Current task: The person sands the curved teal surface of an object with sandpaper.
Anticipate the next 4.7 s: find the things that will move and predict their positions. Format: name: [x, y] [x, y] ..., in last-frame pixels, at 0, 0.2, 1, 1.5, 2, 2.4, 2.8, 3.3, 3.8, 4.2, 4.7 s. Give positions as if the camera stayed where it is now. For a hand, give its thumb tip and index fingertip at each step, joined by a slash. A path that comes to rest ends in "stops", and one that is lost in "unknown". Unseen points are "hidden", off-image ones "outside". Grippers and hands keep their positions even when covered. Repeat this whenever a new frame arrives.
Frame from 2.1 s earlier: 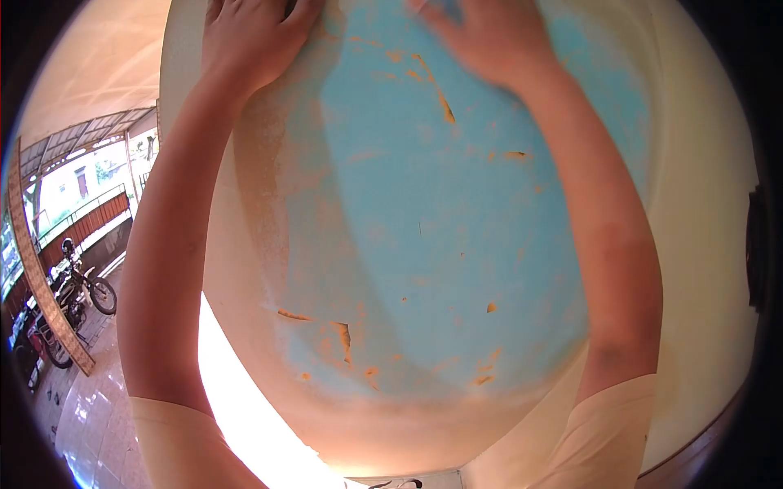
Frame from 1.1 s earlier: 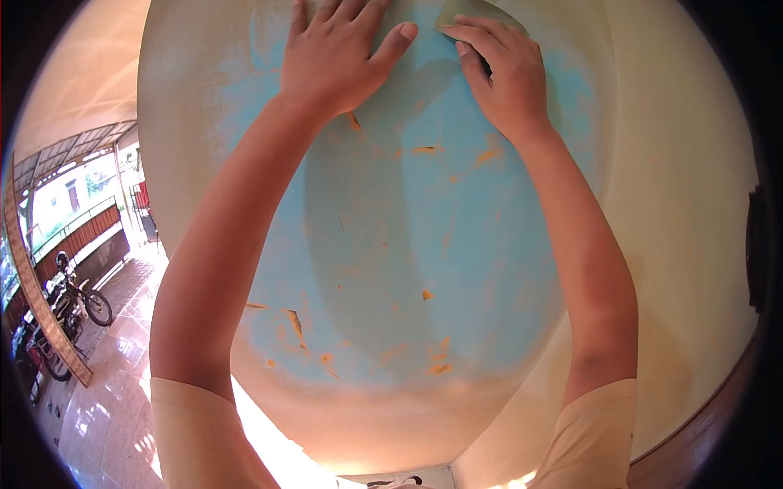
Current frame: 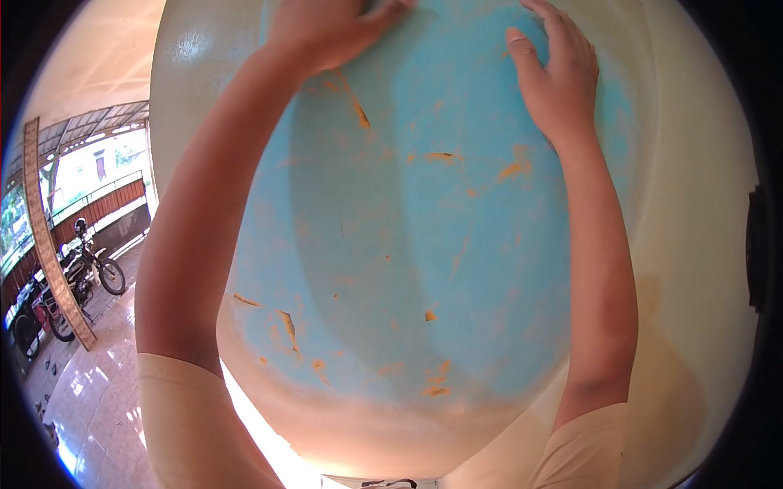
grey-green sandpaper sheet: [358, 16] [330, 20] [232, 82] [196, 98] [275, 360] [217, 231] [303, 398] [310, 394] [324, 370] [348, 385] [374, 415]
left hand: [407, 6]/outside [404, 63]/outside [271, 138]/[272, 69] [251, 116]/[224, 59] [316, 378]/[283, 348] [275, 271]/[239, 217] [335, 416]/[314, 393] [346, 411]/[319, 386] [372, 394]/[337, 361] [389, 409]/[358, 377] [413, 448]/[387, 414]
right hand: [520, 38]/[530, 4] [508, 43]/[521, 3] [491, 48]/[494, 5] [416, 204]/[430, 147] [401, 373]/[425, 348] [401, 379]/[423, 353] [401, 384]/[419, 358] [406, 411]/[416, 391] [469, 368]/[492, 337] [449, 392]/[466, 369] [440, 396]/[456, 374]

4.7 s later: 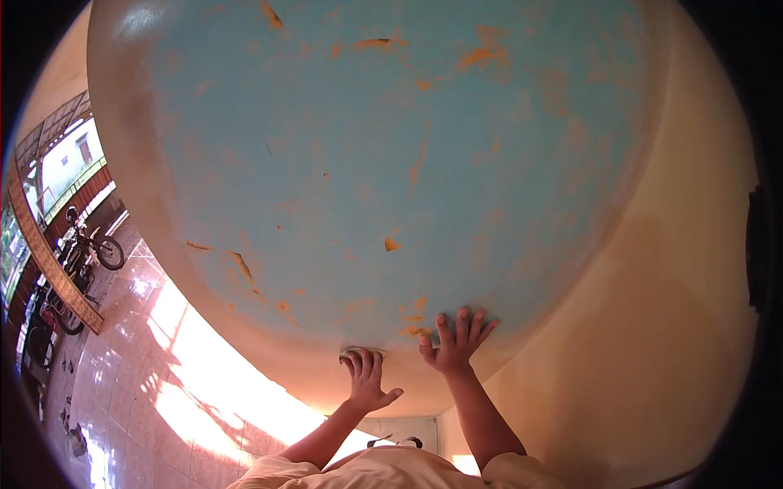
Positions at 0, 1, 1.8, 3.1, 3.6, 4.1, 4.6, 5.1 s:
grey-green sandpaper sheet: [361, 356] [354, 207] [419, 177] [436, 182] [365, 325] [343, 330] [380, 301] [390, 326]
left hand: [403, 391]/[374, 354] [405, 263]/[391, 196] [447, 246]/[466, 185] [467, 250]/[491, 192] [399, 348]/[380, 315] [386, 354]/[355, 322] [417, 338]/[403, 293] [417, 351]/[412, 322]
right hand: [423, 337]/[439, 312] [420, 332]/[438, 309] [479, 273]/[506, 239] [497, 307]/[511, 283] [496, 306]/[505, 284] unknown

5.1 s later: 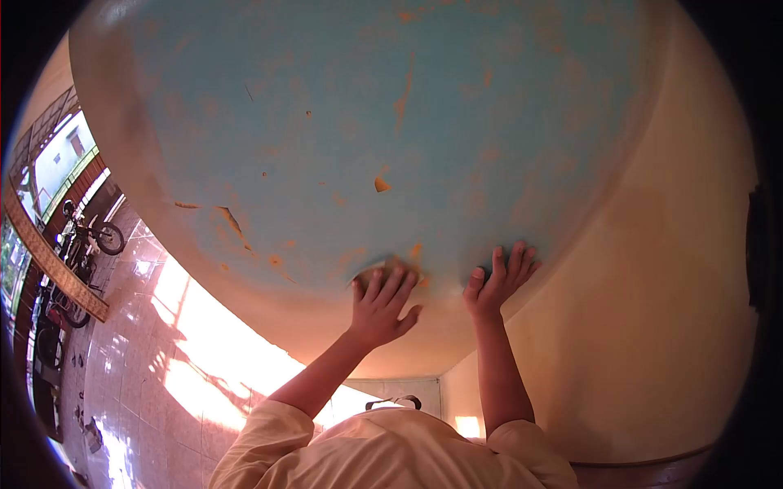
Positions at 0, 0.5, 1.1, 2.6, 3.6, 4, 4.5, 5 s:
grey-green sandpaper sheet: [387, 279] [282, 229] [297, 255] [279, 291] [335, 293] [359, 296] [371, 260] [360, 276]
left hand: [415, 306]/[409, 275] [343, 261]/[303, 222] [345, 282]/[314, 245] [323, 303]/[289, 277] [371, 316]/[350, 285] [395, 315]/[370, 285] [420, 285]/[390, 249] [402, 298]/[379, 265]
right hand: [480, 271]/[498, 245] [483, 268]/[501, 242] [437, 268]/[461, 231] [418, 278]/[440, 245] [432, 307]/[448, 281] [440, 301]/[458, 275] [441, 315]/[451, 291] [440, 320]/[453, 295]

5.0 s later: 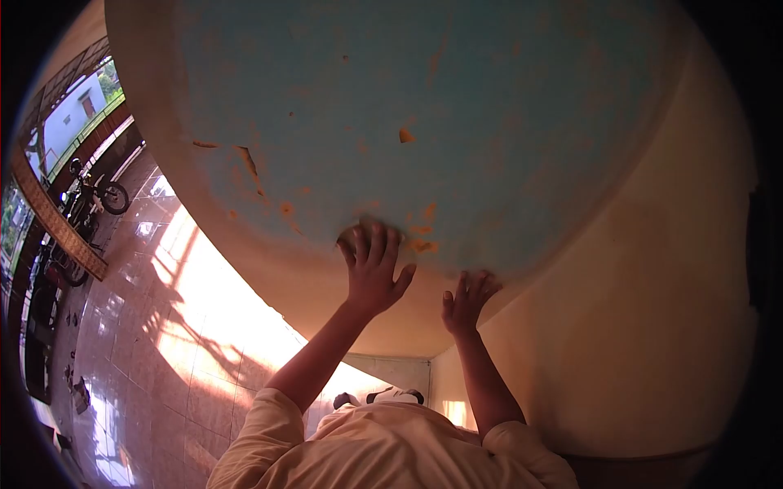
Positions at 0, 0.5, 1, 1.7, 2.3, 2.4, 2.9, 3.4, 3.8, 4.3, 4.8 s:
grey-green sandpaper sheet: [369, 238] [357, 242] outside [401, 94] [442, 74] [447, 96] [463, 48] outside outside outside outside
left hand: [409, 265]/[390, 229] [392, 268]/[375, 231] outside [416, 175]/[445, 113] [453, 130]/[482, 76] [437, 149]/[472, 129] [368, 100]/[402, 72] unknown
right hand: [443, 294]/[458, 271] [440, 259]/[458, 233] [517, 13]/outside outside [553, 24]/outside [500, 65]/outside [417, 109]/[405, 33] outside outside [439, 14]/outside outside

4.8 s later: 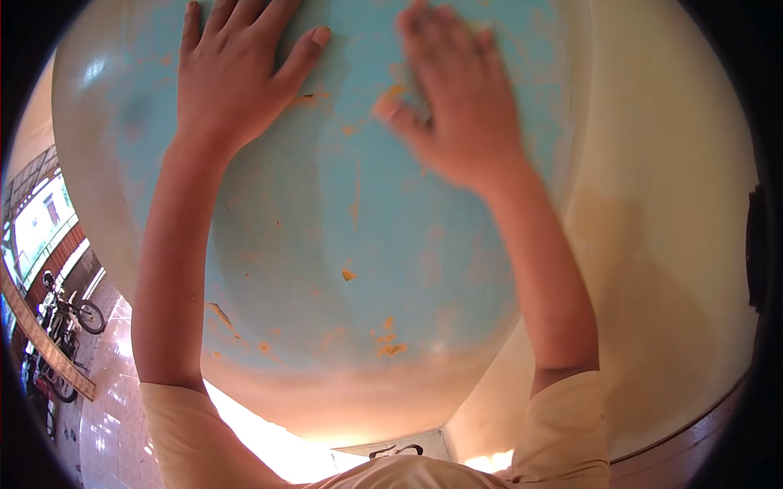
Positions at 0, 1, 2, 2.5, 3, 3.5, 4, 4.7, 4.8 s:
grey-green sandpaper sheet: [450, 61] [485, 70] [493, 75] [476, 76] [483, 284] [531, 227] [542, 184] [517, 189] [487, 228]
right hand: [385, 96]/[414, 14] [403, 84]/[436, 10] [415, 96]/[428, 29] [414, 117]/[423, 45] [430, 301]/[462, 261] [482, 234]/[515, 187] [506, 203]/[525, 155] [470, 221]/[485, 177] [436, 257]/[450, 214]

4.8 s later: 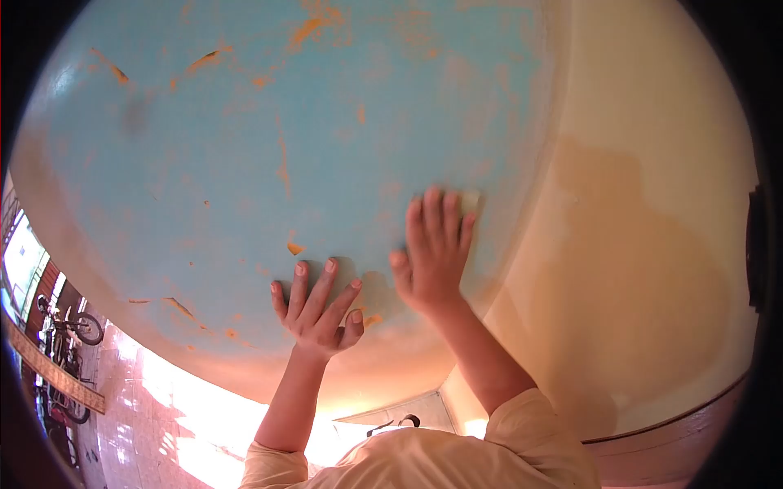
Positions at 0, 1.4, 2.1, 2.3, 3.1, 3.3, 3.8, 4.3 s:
grey-green sandpaper sheet: [448, 214] [417, 221] [418, 282] [412, 307] [463, 268] [494, 215] [443, 274] [416, 314]
left hand: [353, 307]/[355, 280] [314, 307]/[307, 276] [316, 309]/[300, 279] [317, 311]/[301, 280] [348, 313]/[342, 287] [357, 312]/[351, 286] [356, 319]/[349, 295] [356, 323]/[354, 299]
right hand: [392, 249]/[406, 201] [369, 255]/[378, 208] [381, 305]/[385, 272] [385, 330]/[391, 300] [422, 294]/[437, 259] [452, 242]/[472, 199] [395, 303]/[414, 266] [378, 344]/[394, 313]

